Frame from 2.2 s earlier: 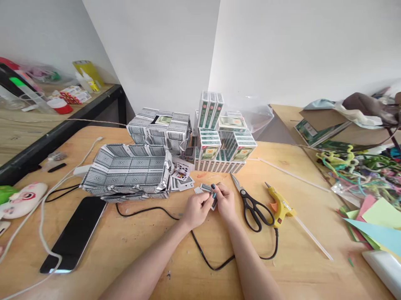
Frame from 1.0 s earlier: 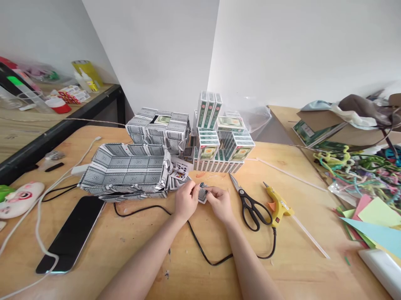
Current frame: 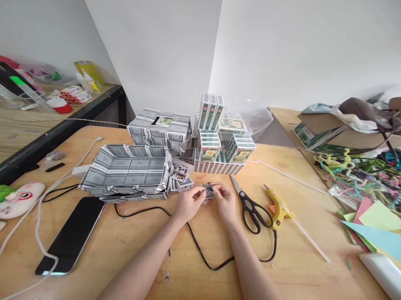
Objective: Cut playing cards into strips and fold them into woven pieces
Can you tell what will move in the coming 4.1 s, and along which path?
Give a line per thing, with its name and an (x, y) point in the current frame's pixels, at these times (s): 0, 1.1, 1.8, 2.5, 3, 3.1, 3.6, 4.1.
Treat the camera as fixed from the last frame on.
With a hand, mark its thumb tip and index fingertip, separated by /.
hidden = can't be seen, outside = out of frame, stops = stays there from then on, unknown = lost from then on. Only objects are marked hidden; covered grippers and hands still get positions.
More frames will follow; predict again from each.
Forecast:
playing card: (209, 193) (212, 197) (213, 198) (205, 200) (202, 194) (200, 192) (201, 189) (204, 194)
left hand: (205, 193)/(208, 191) (206, 202)/(214, 199) (207, 203)/(208, 210) (203, 191)/(202, 198) (199, 185)/(197, 193) (197, 183)/(197, 189) (203, 189)/(205, 183) (203, 193)/(205, 186)
right hand: (213, 188)/(211, 189) (218, 186)/(214, 186) (215, 188)/(211, 189) (207, 194)/(206, 197) (207, 201)/(202, 192) (201, 202)/(200, 189) (200, 200)/(200, 188) (214, 200)/(205, 197)

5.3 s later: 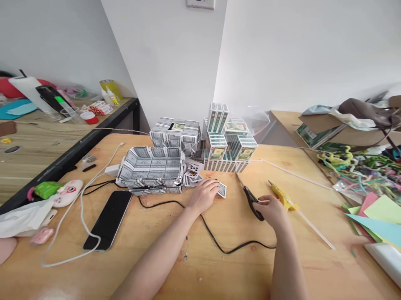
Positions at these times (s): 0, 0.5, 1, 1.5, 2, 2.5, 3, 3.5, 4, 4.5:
black-handled scissors: (251, 199) (248, 197) (241, 194) (232, 206) (232, 208) (229, 204) (225, 203) (225, 203) stops
playing card: (220, 189) (219, 187) (209, 175) (202, 177) (202, 176) (208, 178) stops
left hand: (216, 191)/(222, 191) (214, 187)/(218, 185) (210, 178)/(209, 174) (203, 178)/(206, 180) (203, 179)/(203, 179) (207, 181)/(209, 180) (207, 180)/(209, 181) (206, 180)/(208, 183) stops
right hand: (254, 204)/(259, 200) (246, 197)/(244, 194) (238, 200)/(232, 191) (230, 213)/(225, 209) (230, 218)/(225, 213) (229, 208)/(220, 206) (227, 205)/(217, 204) stops

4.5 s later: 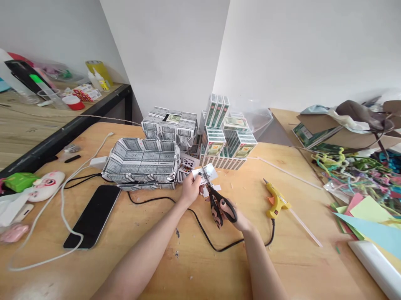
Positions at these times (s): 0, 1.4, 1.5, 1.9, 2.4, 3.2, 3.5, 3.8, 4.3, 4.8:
black-handled scissors: (217, 200) (216, 200) (216, 200) (216, 200) (216, 200) (217, 200) (217, 200) (216, 201) (215, 201) (225, 187)
right hand: (220, 202)/(209, 202) (216, 202)/(208, 201) (216, 201)/(208, 201) (215, 202)/(208, 202) (215, 202)/(208, 201) (214, 201)/(208, 200) (214, 201)/(209, 203) (212, 202)/(211, 207) (210, 202)/(210, 208) (229, 195)/(228, 185)

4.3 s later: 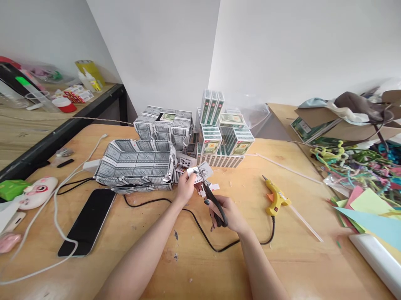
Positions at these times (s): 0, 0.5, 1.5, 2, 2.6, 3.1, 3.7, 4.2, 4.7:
black-handled scissors: (212, 201) (224, 186) (233, 186) stops
playing card: (197, 173) (199, 175) (211, 190) (212, 190) (211, 190) (212, 187) (209, 185) (207, 184) (211, 186)
left hand: (196, 176)/(199, 175) (201, 177)/(201, 181) (212, 185)/(210, 188) (207, 180)/(209, 191) (208, 184)/(207, 190) (212, 189)/(215, 182) (211, 191)/(212, 181) (212, 188)/(210, 187) (210, 186)/(211, 186)
right hand: (208, 202)/(209, 209) (227, 194)/(226, 184) (217, 186)/(216, 191) (221, 184)/(219, 191) (220, 184)/(219, 193) (219, 186)/(216, 189) (209, 195)/(211, 181) (213, 192)/(211, 188) (217, 190)/(214, 188)

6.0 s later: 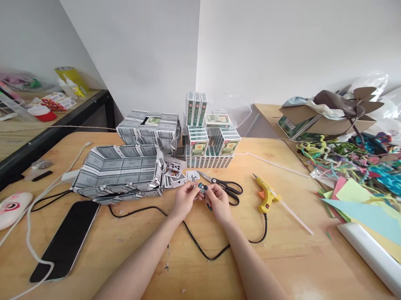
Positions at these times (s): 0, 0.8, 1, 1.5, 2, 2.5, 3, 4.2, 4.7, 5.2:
left hand: (202, 187)/(202, 187) (202, 187)/(202, 188) (202, 187)/(201, 188) (201, 186)/(200, 192) (199, 187)/(200, 192) (201, 189)/(196, 199) (199, 188)/(197, 198) (198, 186)/(193, 197) (199, 186)/(200, 191) (202, 191)/(199, 198)

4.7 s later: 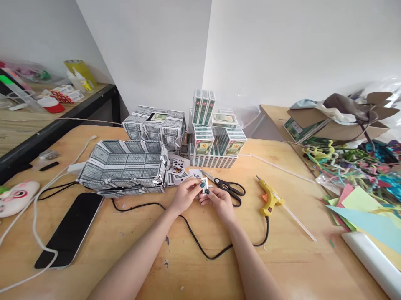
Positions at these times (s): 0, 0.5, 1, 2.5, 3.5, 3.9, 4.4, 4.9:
left hand: (202, 184)/(203, 189) (205, 190)/(202, 196) (205, 189)/(206, 190) (202, 182)/(200, 195) (202, 185)/(202, 193) (199, 179)/(197, 190) (199, 181)/(196, 186) (197, 179)/(197, 183)
right hand: (209, 191)/(203, 193) (209, 187)/(207, 187) (211, 185)/(208, 185) (207, 183)/(208, 189) (208, 183)/(209, 190) (206, 185)/(206, 191) stops

